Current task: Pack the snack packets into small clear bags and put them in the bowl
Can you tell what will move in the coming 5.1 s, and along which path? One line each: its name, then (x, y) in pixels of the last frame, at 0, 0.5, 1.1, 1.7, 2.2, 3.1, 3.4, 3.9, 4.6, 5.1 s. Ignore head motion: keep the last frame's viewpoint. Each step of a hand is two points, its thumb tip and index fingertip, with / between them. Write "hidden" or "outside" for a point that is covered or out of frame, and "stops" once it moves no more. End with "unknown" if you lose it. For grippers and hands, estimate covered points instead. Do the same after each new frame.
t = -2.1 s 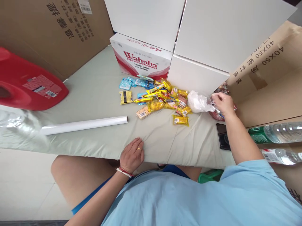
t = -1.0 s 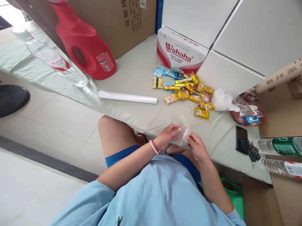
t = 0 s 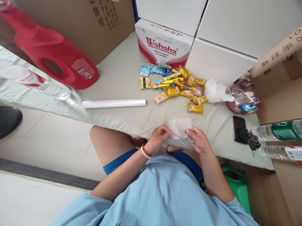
small clear plastic bag: (180, 130) (177, 133) (178, 129) (180, 130) (178, 123) (170, 127) (171, 125) (170, 126) (167, 124) (170, 122)
red bowl of snacks: (244, 102) (244, 102) (244, 102) (244, 102) (244, 102) (240, 81) (239, 74) (239, 74) hidden hidden
left hand: (173, 133)/(167, 135) (167, 124)/(167, 128) (166, 124)/(170, 128) (168, 123)/(166, 128) (179, 139)/(180, 134) (163, 133)/(165, 134) (164, 131)/(166, 133) (163, 134)/(164, 134) (164, 133)/(165, 136) (167, 130)/(167, 133)
right hand: (187, 131)/(186, 130) (187, 130)/(188, 131) (180, 128)/(180, 129) (194, 128)/(193, 128) (199, 123)/(198, 124) unknown

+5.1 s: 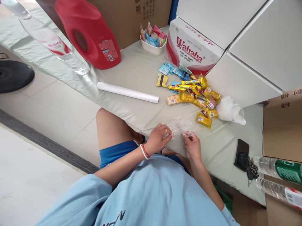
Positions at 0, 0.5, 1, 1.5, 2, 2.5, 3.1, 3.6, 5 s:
small clear plastic bag: (177, 127) (173, 128) (173, 136) (174, 126) (175, 130) (179, 135) (174, 131) stops
left hand: (173, 135)/(171, 137) (152, 111)/(151, 115) (160, 133)/(172, 126) (161, 108)/(159, 102) (164, 125)/(164, 124) (157, 127)/(164, 120) (151, 123)/(162, 116) (166, 118)/(168, 113) (162, 120)/(165, 110)
right hand: (183, 133)/(184, 135) (196, 137)/(198, 137) (193, 136)/(193, 138) (194, 131)/(196, 138) (177, 144)/(174, 133) (205, 162)/(199, 165) (154, 143)/(149, 131) (162, 141)/(160, 132) (173, 84)/(174, 82)

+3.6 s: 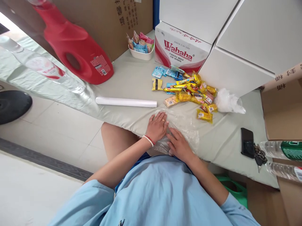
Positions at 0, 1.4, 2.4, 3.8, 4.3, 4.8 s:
white plastic bowl: (142, 53) (142, 53) (146, 82) hidden hidden (250, 107)
bunch of pink, blue and tan snack packets: (141, 43) (141, 43) (148, 74) (167, 79) stops
right hand: (168, 143)/(164, 134) (169, 86)/(169, 84) (154, 87)/(154, 87) unknown

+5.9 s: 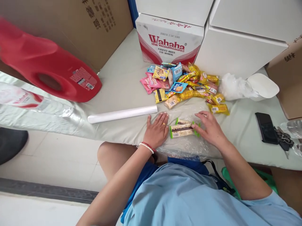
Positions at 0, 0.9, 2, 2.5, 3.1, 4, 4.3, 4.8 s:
small clear plastic bag: (185, 137) (185, 137) (187, 137) (190, 136) (187, 138) (187, 138) (187, 137) (192, 130)
green-edged snack bar packets: (184, 129) (196, 124) (186, 130) (187, 131) (183, 131) (189, 131) stops
left hand: (167, 126)/(169, 115) (169, 128)/(169, 116) (150, 152)/(164, 137) (179, 139)/(184, 129) (166, 138)/(166, 127) (163, 144)/(174, 138) (167, 155)/(169, 135) (163, 127)/(162, 131)
right hand: (190, 126)/(191, 117) (194, 128)/(194, 119) (207, 165)/(198, 150) (211, 154)/(201, 154) (188, 138)/(184, 126) (193, 142)/(189, 128) (204, 163)/(196, 154) (209, 124)/(208, 126)

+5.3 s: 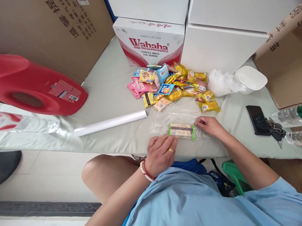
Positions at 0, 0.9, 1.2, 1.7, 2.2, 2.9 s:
small clear plastic bag: (180, 128) (177, 128) (182, 131) (181, 131) (185, 130) (188, 134)
left hand: (171, 146)/(179, 138) (176, 134)/(180, 132) (164, 137)/(173, 138) (169, 130)/(166, 127) (183, 137)/(184, 131) (181, 141)/(184, 130)
right hand: (195, 123)/(198, 127) (179, 128)/(174, 127) (181, 141)/(169, 135) (179, 141)/(172, 134) (188, 143)/(181, 142) (209, 135)/(208, 135)

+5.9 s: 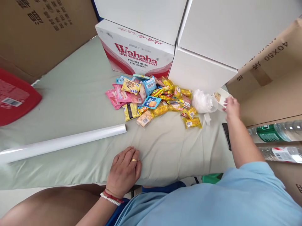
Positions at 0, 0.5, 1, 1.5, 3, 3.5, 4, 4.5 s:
small clear plastic bag: (207, 119) (207, 124) (176, 151) (150, 165) (148, 154) (151, 158) (146, 157) (161, 157)
bundle of clear plastic bags: (203, 102) (214, 106) (210, 110) stops
left hand: (137, 158)/(140, 153) (134, 161)/(138, 156) (164, 167)/(161, 160) (147, 171)/(142, 174) (102, 166)/(104, 167) (126, 161)/(126, 166) (117, 160)/(115, 164) (138, 164)/(141, 160)
right hand: (225, 101)/(222, 102) (209, 126)/(210, 123) (179, 154)/(180, 151) (154, 168)/(155, 160) (173, 150)/(176, 147) (163, 149)/(161, 145) (155, 170)/(148, 172) (149, 200)/(148, 202)

